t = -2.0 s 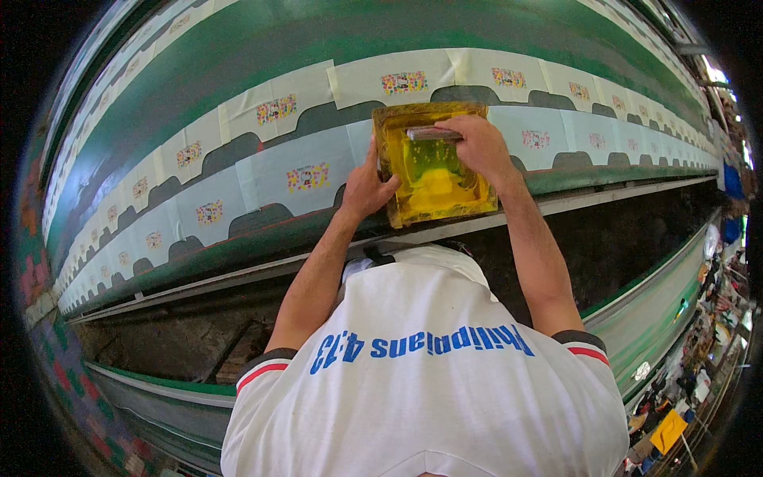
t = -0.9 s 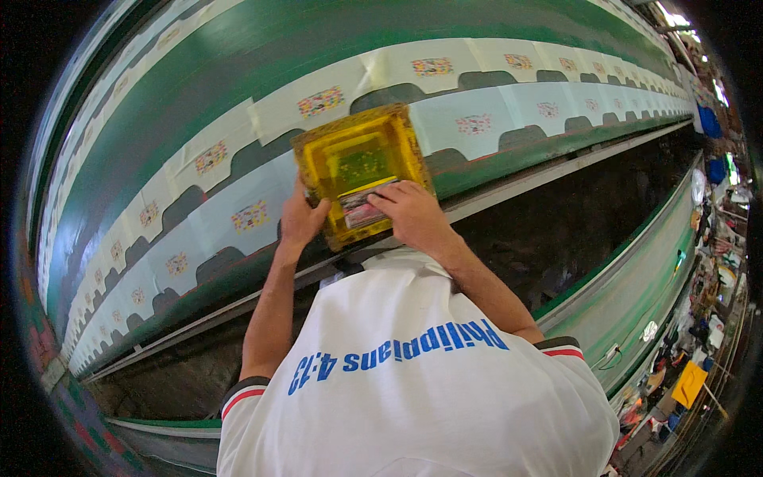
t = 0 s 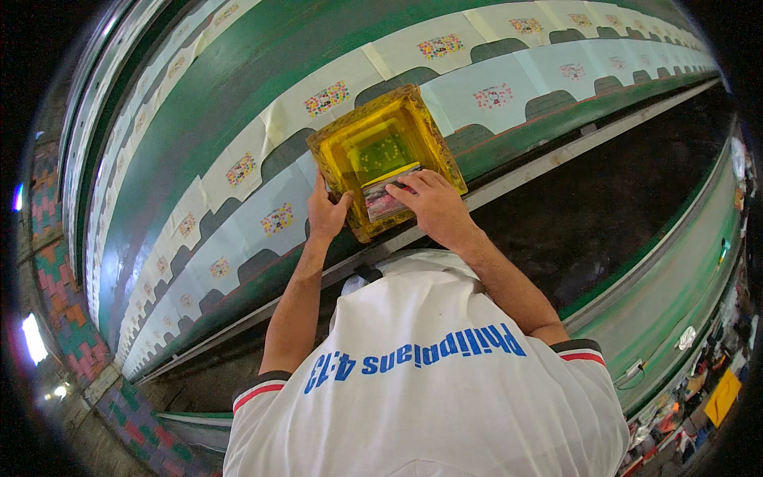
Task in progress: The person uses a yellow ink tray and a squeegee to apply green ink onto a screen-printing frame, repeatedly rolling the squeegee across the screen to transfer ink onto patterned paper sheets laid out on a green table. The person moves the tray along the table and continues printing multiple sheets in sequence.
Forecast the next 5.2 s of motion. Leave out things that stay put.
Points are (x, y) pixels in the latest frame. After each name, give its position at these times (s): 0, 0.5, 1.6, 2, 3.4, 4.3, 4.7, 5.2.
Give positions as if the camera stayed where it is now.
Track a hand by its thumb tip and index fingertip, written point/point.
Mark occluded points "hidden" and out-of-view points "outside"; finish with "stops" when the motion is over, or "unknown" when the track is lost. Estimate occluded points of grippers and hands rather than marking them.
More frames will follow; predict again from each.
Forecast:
yellow-stained screen-printing frame: (385, 160) (388, 161) (394, 160) (423, 137) (487, 112) (495, 112) (514, 97) (561, 86)
small hand squeegee: (392, 193) (396, 197) (396, 191) (434, 166) (496, 106) (512, 133) (541, 116) (587, 105)
left hand: (349, 191)/(322, 158) (355, 191)/(322, 159) (363, 190)/(325, 158) (387, 167)/(346, 130) (458, 136)/(424, 102) (466, 134)/(424, 103) (489, 121)/(447, 83) (541, 100)/(513, 65)
right hand: (414, 204)/(392, 190) (419, 204)/(400, 191) (426, 194)/(400, 183) (459, 174)/(437, 160) (514, 114)/(497, 101) (535, 139)/(516, 125) (562, 127)/(544, 110) (600, 117)/(590, 102)

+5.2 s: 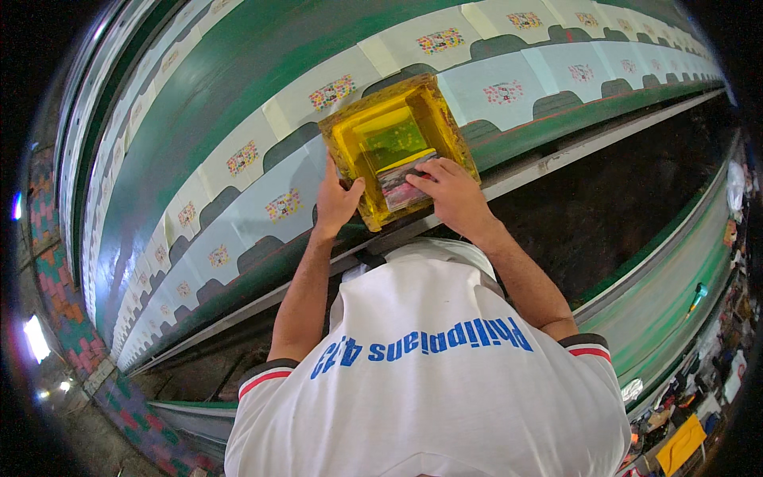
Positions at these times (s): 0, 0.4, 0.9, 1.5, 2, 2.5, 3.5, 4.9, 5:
yellow-stained screen-printing frame: (398, 150) (396, 151) (399, 149) (406, 150) (403, 148) (493, 107) (490, 106) (503, 104) (516, 98)
small hand squeegee: (409, 182) (407, 182) (411, 180) (392, 123) (411, 175) (515, 130) (523, 134) (527, 132) (540, 124)
left hand: (360, 180)/(326, 145) (355, 179)/(328, 141) (361, 180)/(326, 145) (371, 176)/(331, 141) (367, 178)/(328, 144) (462, 128)/(425, 92) (459, 132)/(429, 96) (473, 126)/(436, 90) (488, 118)/(452, 80)
right hand: (432, 193)/(413, 178) (428, 190)/(408, 175) (436, 190)/(413, 176) (415, 118)/(391, 112) (441, 180)/(414, 168) (536, 140)/(520, 125) (541, 144)/(525, 128) (548, 137)/(529, 122) (561, 132)/(543, 117)

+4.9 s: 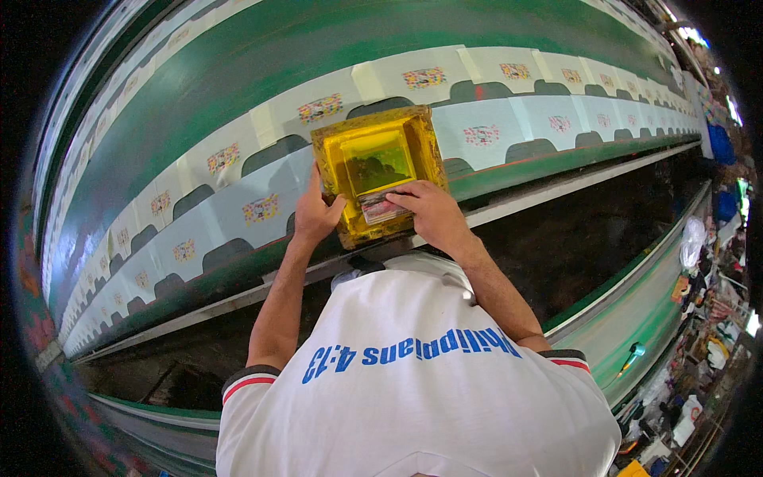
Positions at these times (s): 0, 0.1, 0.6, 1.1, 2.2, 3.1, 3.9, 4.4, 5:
yellow-stained screen-printing frame: (379, 173) (394, 166) (473, 147) (472, 146) (481, 148) (481, 146) (540, 136) (543, 135) (552, 137)
small hand squeegee: (389, 206) (405, 198) (489, 174) (488, 175) (476, 126) (494, 170) (564, 154) (565, 159) (552, 110)
left hand: (342, 196)/(312, 158) (357, 189)/(327, 149) (441, 160)/(419, 122) (439, 162)/(423, 122) (446, 161)/(419, 123) (451, 165)/(420, 125) (519, 144)/(502, 109) (521, 146)/(501, 111) (529, 146)/(503, 111)
right hand: (415, 211)/(392, 196) (431, 206)/(410, 190) (506, 184)/(493, 169) (503, 187)/(490, 170) (494, 129)/(478, 119) (513, 183)/(499, 164) (573, 165)/(565, 151) (577, 167)/(568, 155) (566, 116)/(554, 104)

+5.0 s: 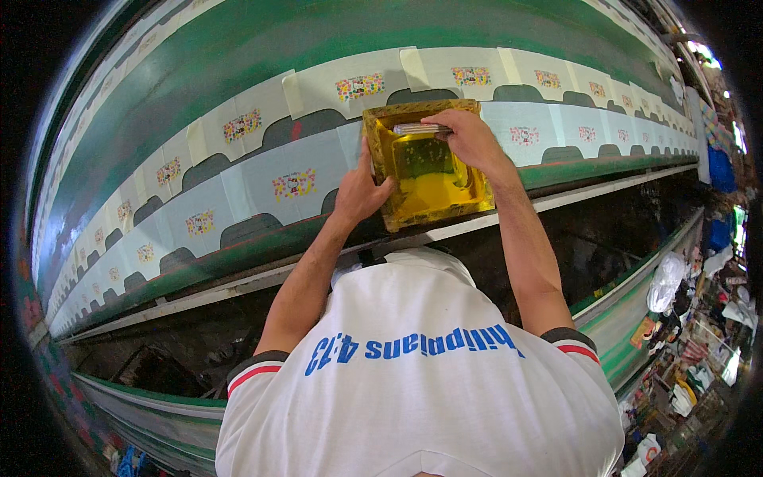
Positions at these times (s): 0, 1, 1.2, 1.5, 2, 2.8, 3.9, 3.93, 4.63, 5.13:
yellow-stained screen-printing frame: (428, 165) (459, 152) (499, 148) (508, 145) (505, 144) (514, 147) (517, 151) (516, 149) (570, 142) (567, 141)
small hand squeegee: (422, 129) (472, 183) (516, 174) (530, 173) (528, 172) (522, 139) (531, 174) (531, 172) (592, 164) (592, 162)
left hand: (389, 180)/(358, 136) (420, 171)/(394, 123) (466, 162)/(443, 116) (480, 159)/(458, 117) (476, 155)/(458, 116) (482, 158)/(463, 116) (489, 162)/(463, 120) (488, 161)/(463, 120) (553, 150)/(540, 114) (551, 149)/(539, 115)
right hand: (447, 135)/(426, 120) (494, 193)/(478, 177) (532, 186)/(522, 170) (541, 185)/(533, 171) (537, 182)/(529, 169) (536, 145)/(525, 132) (550, 183)/(540, 168) (550, 182)/(539, 167) (599, 173)/(594, 161) (599, 170)/(593, 158)

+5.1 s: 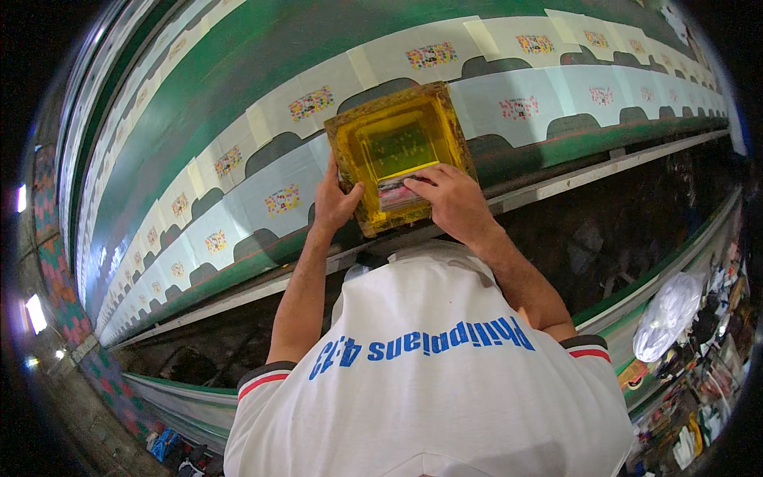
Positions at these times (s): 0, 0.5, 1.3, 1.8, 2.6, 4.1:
yellow-stained screen-printing frame: (401, 156) (404, 156) (408, 158) (406, 156) (505, 121) (523, 123)
small hand squeegee: (408, 190) (397, 158) (414, 179) (412, 190) (533, 152) (515, 90)
left hand: (359, 184)/(334, 145) (366, 181)/(335, 143) (374, 180)/(338, 143) (368, 180)/(335, 142) (469, 140)/(440, 101) (488, 140)/(450, 101)
right hand: (427, 197)/(410, 183) (421, 166)/(401, 153) (441, 182)/(415, 168) (439, 197)/(418, 182) (547, 165)/(536, 148) (544, 95)/(517, 80)

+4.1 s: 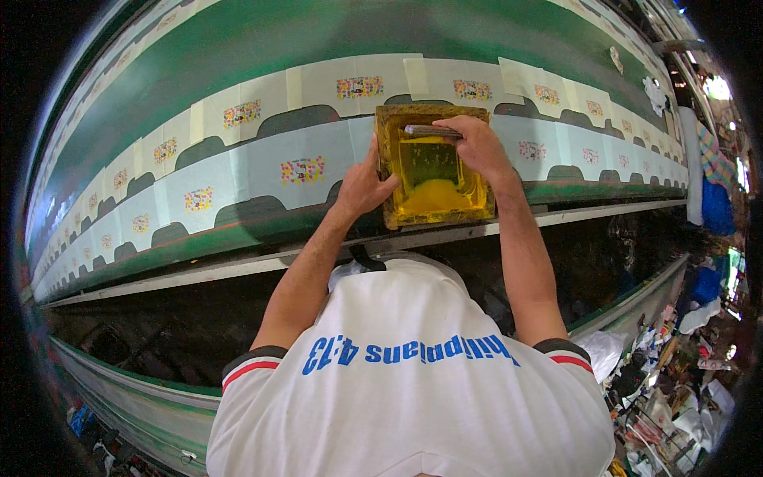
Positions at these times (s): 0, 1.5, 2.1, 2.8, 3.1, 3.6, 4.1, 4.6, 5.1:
yellow-stained screen-printing frame: (435, 166) (516, 158) (516, 158) (521, 159) (521, 159) (516, 157) (522, 159) (524, 160) (530, 162)
small hand squeegee: (433, 131) (533, 184) (537, 179) (519, 129) (521, 170) (537, 160) (538, 139) (539, 181) (535, 131)
left hand: (395, 177)/(368, 134) (486, 166)/(472, 124) (487, 167)/(471, 126) (496, 163)/(476, 125) (490, 149)/(476, 122) (487, 147)/(472, 125) (487, 149)/(472, 127) (493, 154)/(475, 129) (499, 155)/(482, 130)
right hand: (462, 140)/(438, 122) (544, 197)/(538, 181) (547, 190)/(540, 175) (531, 137)/(523, 122) (536, 173)/(524, 161) (548, 169)/(541, 156) (553, 146)/(541, 133) (554, 196)/(544, 177) (552, 140)/(539, 124)

